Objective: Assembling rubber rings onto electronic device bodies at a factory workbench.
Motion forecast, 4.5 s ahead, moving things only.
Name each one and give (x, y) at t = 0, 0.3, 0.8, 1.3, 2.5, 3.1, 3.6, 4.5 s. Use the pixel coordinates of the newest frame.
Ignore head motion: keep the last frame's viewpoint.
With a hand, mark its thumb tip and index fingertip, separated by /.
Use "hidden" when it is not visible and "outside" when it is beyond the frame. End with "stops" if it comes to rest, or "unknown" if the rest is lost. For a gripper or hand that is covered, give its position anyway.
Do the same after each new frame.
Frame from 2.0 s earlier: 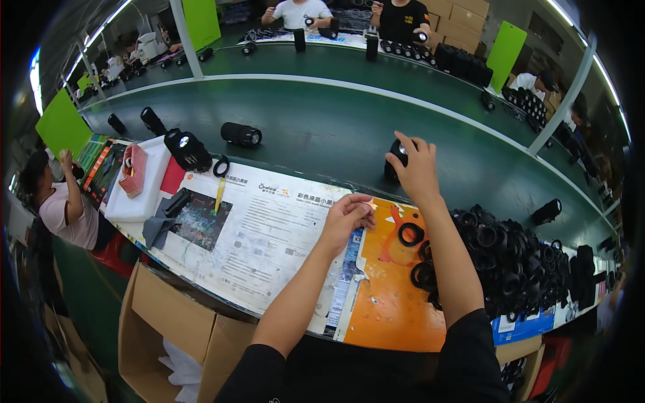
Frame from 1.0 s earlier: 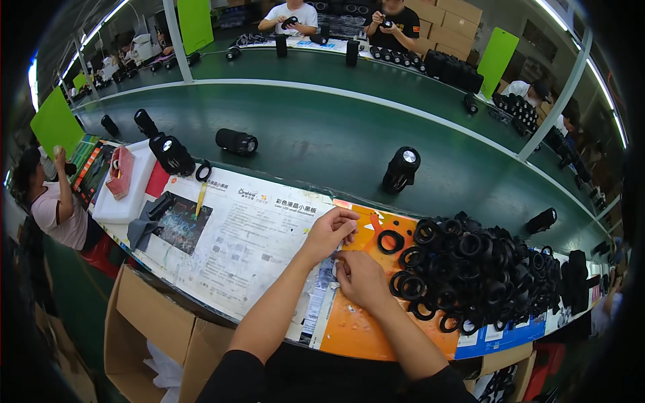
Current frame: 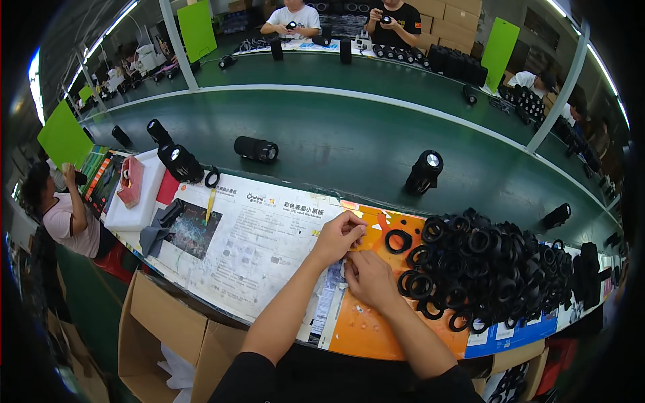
black cylindrical speaker: (256, 149) (256, 149) (265, 153) (317, 170) (369, 231) (362, 233) (362, 235) (349, 236)
left hand: (362, 227)/(362, 225) (332, 199)/(331, 200) (256, 137)/(233, 146) (317, 163)/(287, 144) (361, 233)/(359, 211) (343, 241)/(354, 213) (353, 248)/(360, 219) (343, 230)/(347, 212)
right hand: (348, 267)/(349, 259) (349, 266)/(347, 256) (345, 262)/(344, 255) (350, 256)/(356, 233) (349, 275)/(363, 242) (340, 279)/(359, 245) (342, 278)/(363, 242) (394, 241)/(402, 229)

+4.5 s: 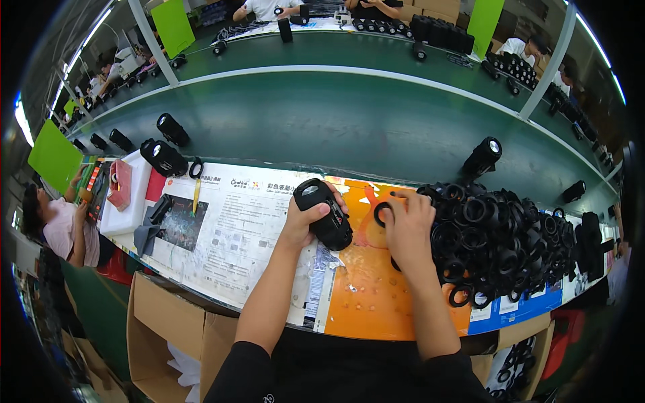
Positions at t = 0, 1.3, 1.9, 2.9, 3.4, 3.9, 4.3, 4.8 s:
black rubber ring: (386, 214) (375, 188) (338, 198) (338, 199) (337, 198) hidden hidden hidden
left hand: (328, 209)/(331, 189) (351, 218)/(347, 187) (360, 222)/(354, 188) (361, 221)/(357, 191) (363, 225)/(357, 186) (367, 230)/(359, 195) (365, 230)/(354, 191) (366, 231)/(357, 197)
right hand: (385, 215)/(391, 203) (385, 200)/(387, 190) (358, 198)/(363, 195) (364, 209)/(363, 200) (368, 215)/(340, 198) (337, 174)/(334, 179) (324, 186)/(327, 202) (329, 189)/(331, 200)

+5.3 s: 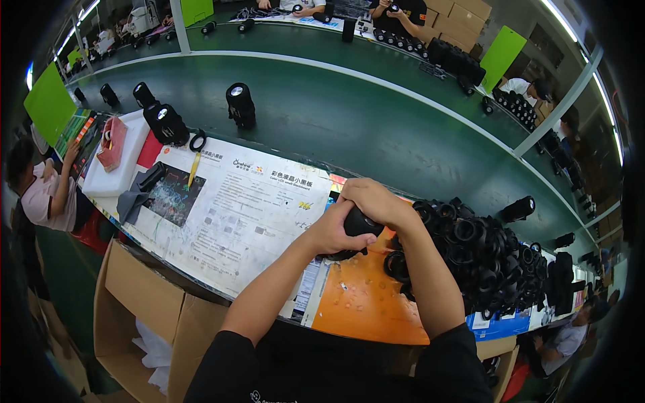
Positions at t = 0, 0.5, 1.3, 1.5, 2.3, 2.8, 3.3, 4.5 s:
black cylindrical speaker: (357, 228) (325, 197) (397, 134) (477, 172) stops
black cylindrical speaker: (241, 105) (241, 105) (273, 113) (344, 158) (342, 197) (349, 201) stops
black rubber ring: hidden (310, 167) (448, 162) (491, 162) stops
left hand: (373, 242)/(368, 210) (324, 177)/(332, 165) (280, 109)/(262, 108) (322, 146)/(317, 150) (306, 177)/(319, 169) (321, 198)/(339, 186) (327, 209)/(342, 191) (343, 212)/(349, 195)
right hand: (344, 192)/(342, 203) (359, 202)/(339, 203) (390, 149)/(393, 120) (340, 216)/(352, 174) (326, 242)/(359, 209) (324, 252)/(353, 216) (326, 253)/(350, 216) (326, 251)/(354, 221)

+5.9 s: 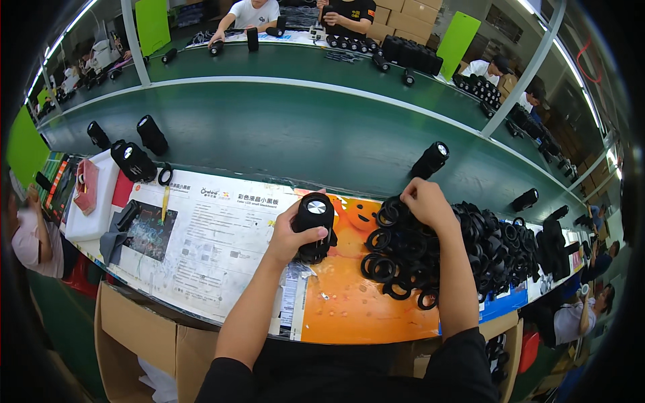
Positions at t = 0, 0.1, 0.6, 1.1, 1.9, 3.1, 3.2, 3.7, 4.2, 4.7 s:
black cylindrical speaker: (313, 228) (314, 227) (310, 226) (312, 227) (319, 227) (327, 231) (325, 231) (324, 229) stops
black rubber ring: (395, 207) (392, 197) (337, 215) (342, 224) (339, 207) (333, 206) (331, 206) (332, 208) (326, 202) (321, 208)
left hand: (326, 230)/(323, 199) (325, 228)/(321, 197) (320, 222)/(318, 198) (329, 225)/(320, 199) (339, 234)/(328, 204) stops
right hand: (406, 197)/(411, 197) (401, 188)/(406, 187) (346, 215)/(353, 212) (348, 233)/(352, 222) (350, 209)/(341, 210) (347, 219)/(347, 213) (346, 222)/(347, 216) (347, 227)/(335, 210) (350, 227)/(324, 208) (349, 229)/(322, 216)

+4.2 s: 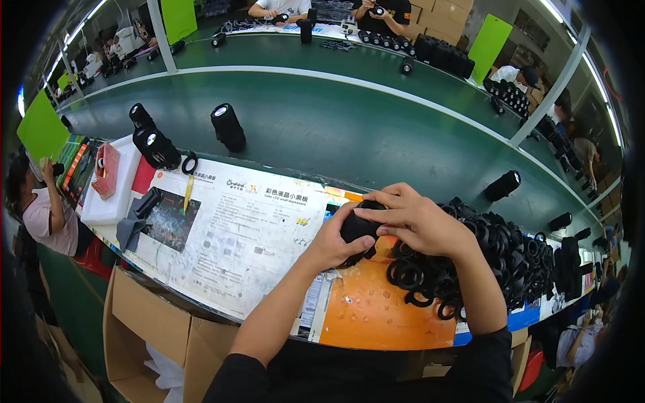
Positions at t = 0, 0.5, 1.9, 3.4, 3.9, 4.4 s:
black cylindrical speaker: (359, 232) (357, 237) (346, 239) (442, 156) stops
black cylindrical speaker: (228, 128) (228, 128) (228, 128) (304, 153) (342, 223) (330, 216)
black rubber ring: (370, 210) (365, 217) (347, 209) (439, 144) stops
left hand: (375, 240)/(363, 206) (374, 240)/(364, 205) (350, 213)/(354, 193) (293, 145)/(289, 139) (306, 199)/(332, 184) (324, 203)/(326, 191)
right hand: (383, 232)/(358, 211) (382, 235)/(356, 219) (374, 185)/(353, 190) (378, 206)/(386, 182) (369, 229)/(341, 234) (327, 259)/(341, 227)

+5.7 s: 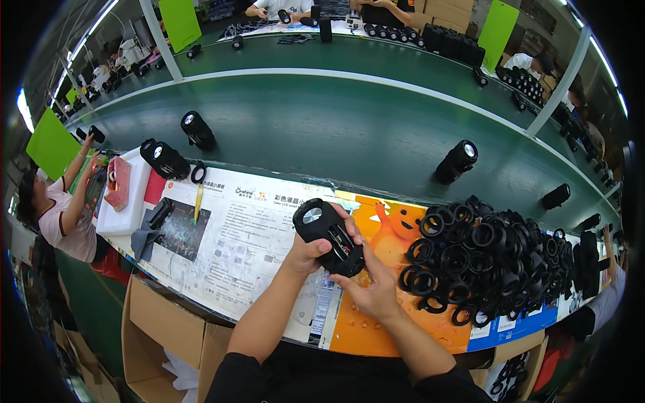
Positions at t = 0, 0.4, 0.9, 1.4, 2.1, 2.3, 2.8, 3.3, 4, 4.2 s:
black cylindrical speaker: (329, 237) (329, 238) (330, 236) (345, 242) (339, 236) (335, 234) (337, 235) stops
black rubber ring: hidden hidden (435, 224) (435, 224) (383, 224) (383, 222) (387, 235) (371, 200) (344, 213) (345, 214)
left hand: (329, 246)/(343, 212) (327, 245)/(340, 215) (330, 239)/(338, 212) (357, 248)/(346, 210) (344, 224)/(343, 197) (343, 223)/(342, 196) (346, 223)/(342, 197) (358, 233)/(351, 203) (365, 237)/(357, 201) (364, 235)/(357, 201)
right hand: (333, 277)/(358, 239) (332, 278)/(353, 237) (334, 275)/(351, 234) (441, 234)/(431, 226) (370, 221)/(393, 230) (379, 231)/(392, 231) (385, 235)/(394, 228) (383, 203)/(380, 201) (367, 223)/(367, 215) (366, 225)/(362, 215)

